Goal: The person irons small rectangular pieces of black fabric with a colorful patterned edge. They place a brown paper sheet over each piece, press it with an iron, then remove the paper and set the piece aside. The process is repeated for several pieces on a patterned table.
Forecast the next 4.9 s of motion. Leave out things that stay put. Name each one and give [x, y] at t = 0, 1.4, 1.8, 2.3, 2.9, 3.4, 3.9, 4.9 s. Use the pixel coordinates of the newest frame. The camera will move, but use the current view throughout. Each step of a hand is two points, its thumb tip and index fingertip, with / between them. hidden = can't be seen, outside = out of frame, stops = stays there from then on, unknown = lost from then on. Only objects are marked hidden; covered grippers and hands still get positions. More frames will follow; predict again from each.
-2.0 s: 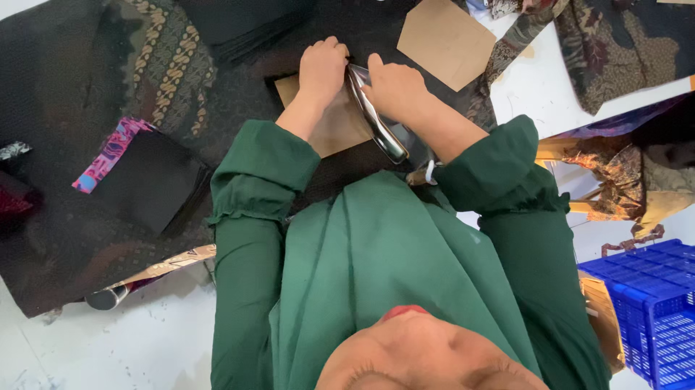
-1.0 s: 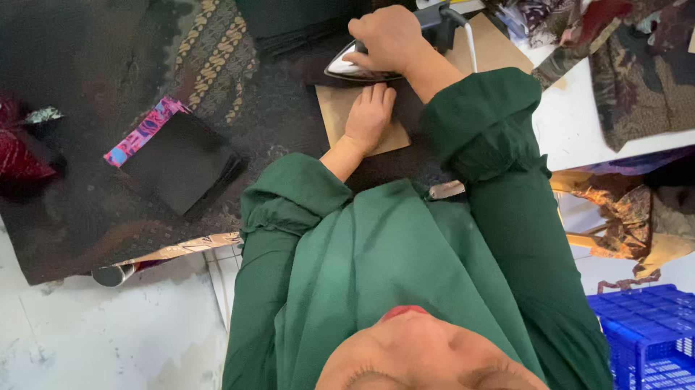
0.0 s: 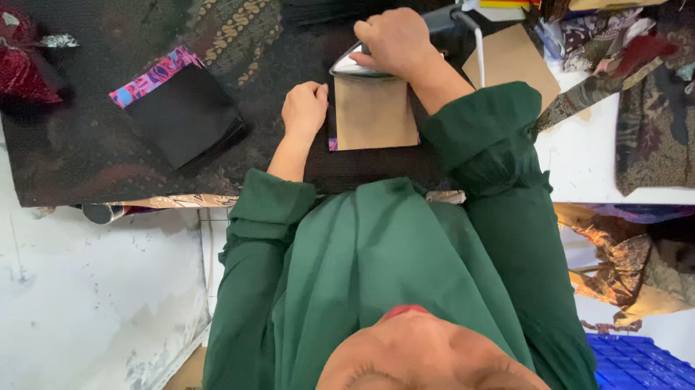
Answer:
clothes iron: [395, 46] [392, 46] [381, 54] [381, 54] [381, 54] [381, 54] [381, 54] [328, 55]
black fabric piece with pink patterned edge: [331, 115] hidden [338, 113] [346, 112] [347, 112] [348, 110] [353, 108] [352, 129]
left hand: [325, 84]/[322, 92] [362, 107]/[357, 98] [345, 139]/[333, 129] [346, 142]/[343, 131] [349, 147]/[347, 130] [357, 150]/[360, 133] [367, 147]/[402, 124] [392, 160]/[387, 153]
right hand: [355, 56]/[372, 39] [348, 47]/[361, 32] [417, 129]/[429, 101] [413, 154]/[415, 132] [410, 154]/[414, 132] [418, 150]/[415, 137] [418, 157]/[418, 139] [302, 58]/[311, 37]

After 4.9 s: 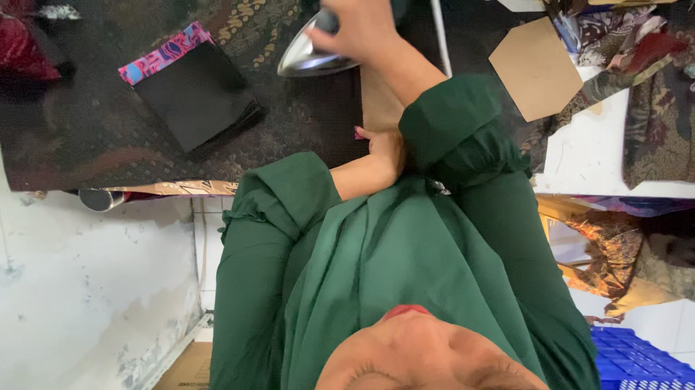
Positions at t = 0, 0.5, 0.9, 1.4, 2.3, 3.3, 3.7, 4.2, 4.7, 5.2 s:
clothes iron: [335, 41] [345, 65] [356, 74] [363, 84] [376, 78] [674, 140] outside [640, 136] stops
brown cardboard template with cut corners: [535, 68] [535, 68] [535, 68] [535, 68] [535, 68] [535, 68] [535, 68] [535, 81] [364, 56] [375, 98]
left hand: [395, 155]/[390, 147] [400, 152]/[404, 136] [396, 155]/[414, 132] [332, 156]/[332, 145] [349, 158]/[350, 140] [360, 155]/[360, 139] [356, 154]/[358, 138] [352, 163]/[352, 146] [350, 164]/[349, 148] [349, 163]/[347, 150]
right hand: [312, 43]/[323, 20] [337, 93]/[339, 71] [347, 101]/[351, 82] [356, 110]/[360, 91] [369, 104]/[373, 85] outside [681, 136]/outside [521, 96]/[528, 63] [359, 81]/[334, 65] [370, 124]/[348, 108]

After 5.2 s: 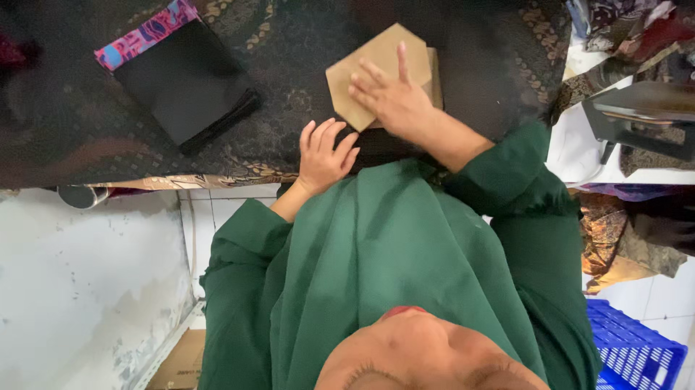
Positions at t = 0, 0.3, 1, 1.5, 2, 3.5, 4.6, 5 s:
square brown paper template: [432, 81] [432, 81] [432, 81] [432, 81] [404, 87] [513, 26] stops
brown cardboard template with cut corners: [380, 78] [387, 118] [426, 105] [487, 52] [563, 34] stops
black fabric piece with pink patterned edge: [362, 97] [362, 97] [362, 97] [362, 97] hidden [385, 82] [192, 84] [192, 88]
left hand: [355, 146]/[352, 133] [329, 114]/[331, 97] [361, 112]/[353, 64] [363, 103]/[356, 54] [361, 93]/[362, 50] [353, 116]/[358, 105] [145, 89]/[111, 57] [144, 95]/[91, 72]
right hand: [376, 105]/[353, 89] [386, 138]/[364, 130] [420, 134]/[419, 97] [492, 87]/[498, 52] [401, 133]/[393, 111] [429, 119]/[427, 111] [201, 29]/[176, 12] [197, 30]/[163, 14]

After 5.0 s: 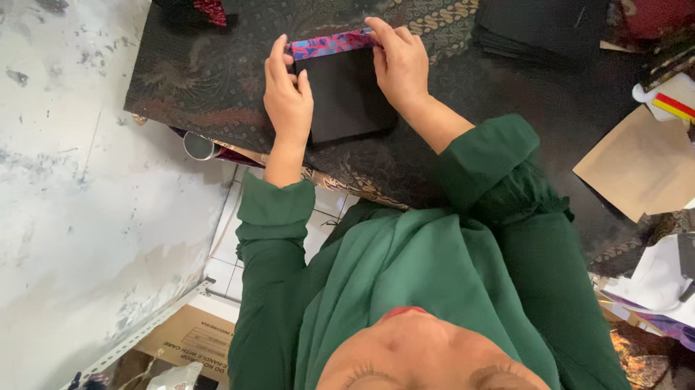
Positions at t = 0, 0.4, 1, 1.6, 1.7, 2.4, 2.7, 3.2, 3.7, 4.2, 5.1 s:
left hand: [302, 72]/[283, 38] [300, 75]/[282, 48] [294, 75]/[298, 71] [300, 76]/[299, 67] [302, 69]/[297, 62] [305, 51]/[298, 42] [308, 53]/[302, 40] [315, 50]/[304, 36] [340, 80]/[317, 38] [328, 118]/[317, 83] [308, 126]/[301, 130]
right hand: [378, 44]/[368, 22] [374, 46]/[382, 31] [372, 47]/[380, 27] [376, 56]/[377, 47] [376, 51]/[378, 41] [377, 30]/[382, 24] [378, 28]/[381, 23] [373, 28]/[378, 23] [350, 82]/[351, 40] [365, 118]/[366, 73] [377, 115]/[389, 119]

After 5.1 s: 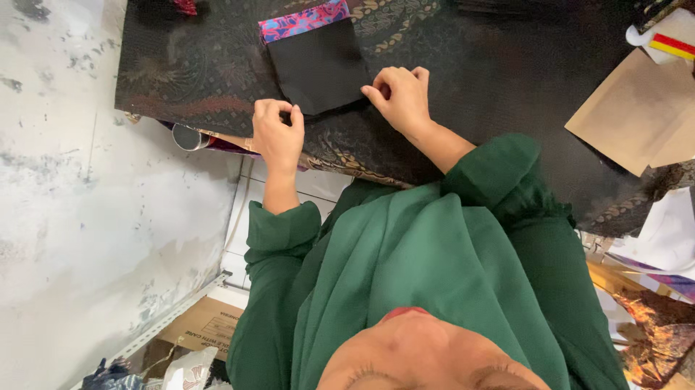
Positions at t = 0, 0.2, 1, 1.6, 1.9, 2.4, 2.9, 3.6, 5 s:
black fabric piece with pink patterned edge: [317, 58] [318, 61] [319, 64] [322, 64] [319, 61] [321, 61] [324, 69] [340, 38] [340, 38]
left hand: [297, 108]/[290, 112] [297, 105]/[291, 113] [303, 117]/[291, 120] [302, 113]/[295, 122] [290, 94]/[274, 88] [278, 32]/[269, 24] [278, 41]/[269, 24] [472, 51]/[476, 35] [479, 167]/[498, 134]
right hand: [367, 90]/[380, 93] [366, 91]/[378, 94] [365, 96]/[380, 99] [372, 91]/[382, 93] [370, 66]/[381, 63] [352, 9]/[360, 8] [373, 15]/[383, 6] [572, 154]/[607, 140] outside

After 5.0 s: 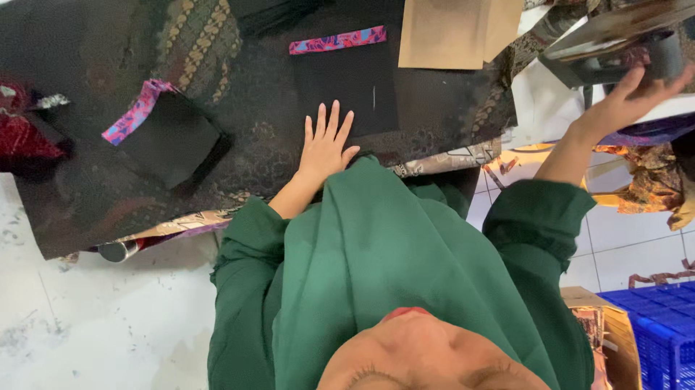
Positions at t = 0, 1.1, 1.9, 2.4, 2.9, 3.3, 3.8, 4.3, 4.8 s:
clothes iron: [619, 49] [447, 150] [586, 46] [570, 68] stops
square brown paper template: [443, 28] [443, 28] [443, 28] [438, 23] [336, 86] [337, 90] stops
black fabric piece with pink patterned edge: [345, 82] [339, 91] [340, 54] [342, 53] [301, 119] stops
left hand: [357, 148]/[351, 113] [302, 123]/[300, 121] [327, 15]/[318, 14] [339, 108]/[335, 95] [306, 134]/[302, 113] [320, 138]/[319, 117] [326, 142]/[321, 121] [325, 143]/[322, 124] [325, 136]/[321, 121]
right hand: [638, 70]/outside [414, 152]/[437, 134] [535, 56]/[583, 36] [449, 55]/[442, 34] [364, 125]/[346, 111] [361, 134]/[352, 116] [375, 129]/[377, 106] stops

